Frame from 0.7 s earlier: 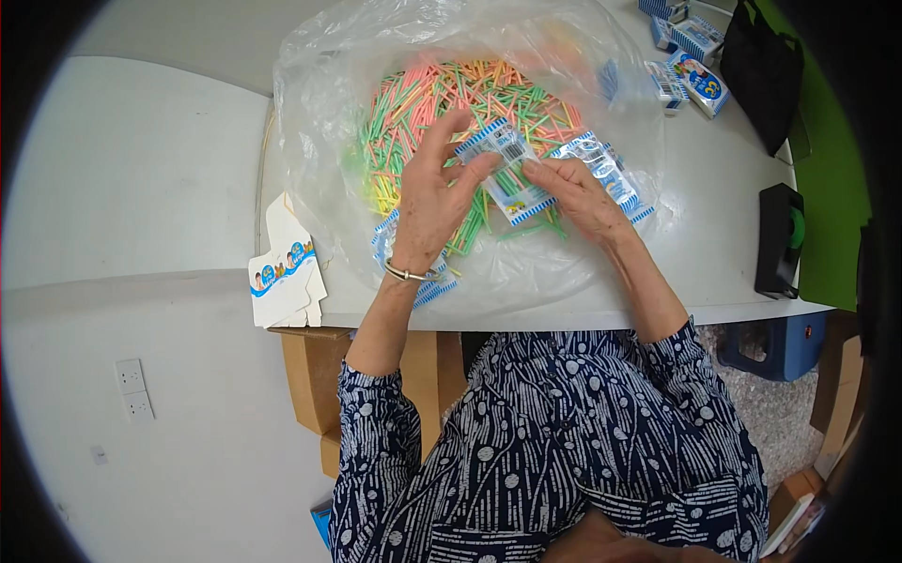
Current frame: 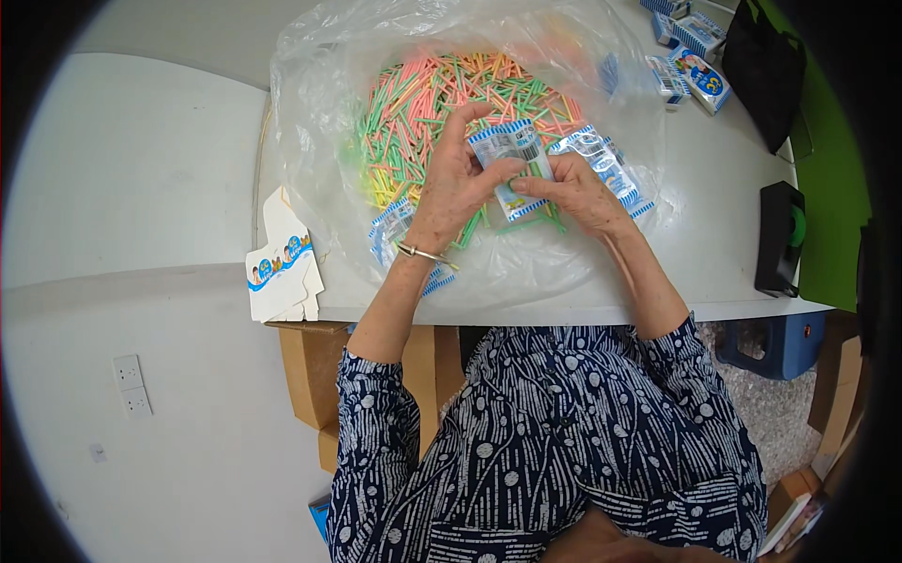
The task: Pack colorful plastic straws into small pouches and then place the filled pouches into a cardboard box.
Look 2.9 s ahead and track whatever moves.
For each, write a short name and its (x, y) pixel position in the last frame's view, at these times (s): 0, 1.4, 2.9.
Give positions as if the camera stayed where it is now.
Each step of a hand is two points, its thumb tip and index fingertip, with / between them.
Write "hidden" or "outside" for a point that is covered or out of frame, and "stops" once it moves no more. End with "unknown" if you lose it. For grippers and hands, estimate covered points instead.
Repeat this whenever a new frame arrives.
blue-striped pouch filled with straws: (513, 169) (374, 251) (374, 251)
empty shiny blue-striped pouch: (602, 166) (615, 165) (564, 199)
left hand: (520, 163)/(494, 112) (505, 177)/(484, 145) (557, 203)/(551, 193)
right hand: (515, 184)/(507, 186) (642, 150)/(645, 142) (582, 210)/(596, 212)

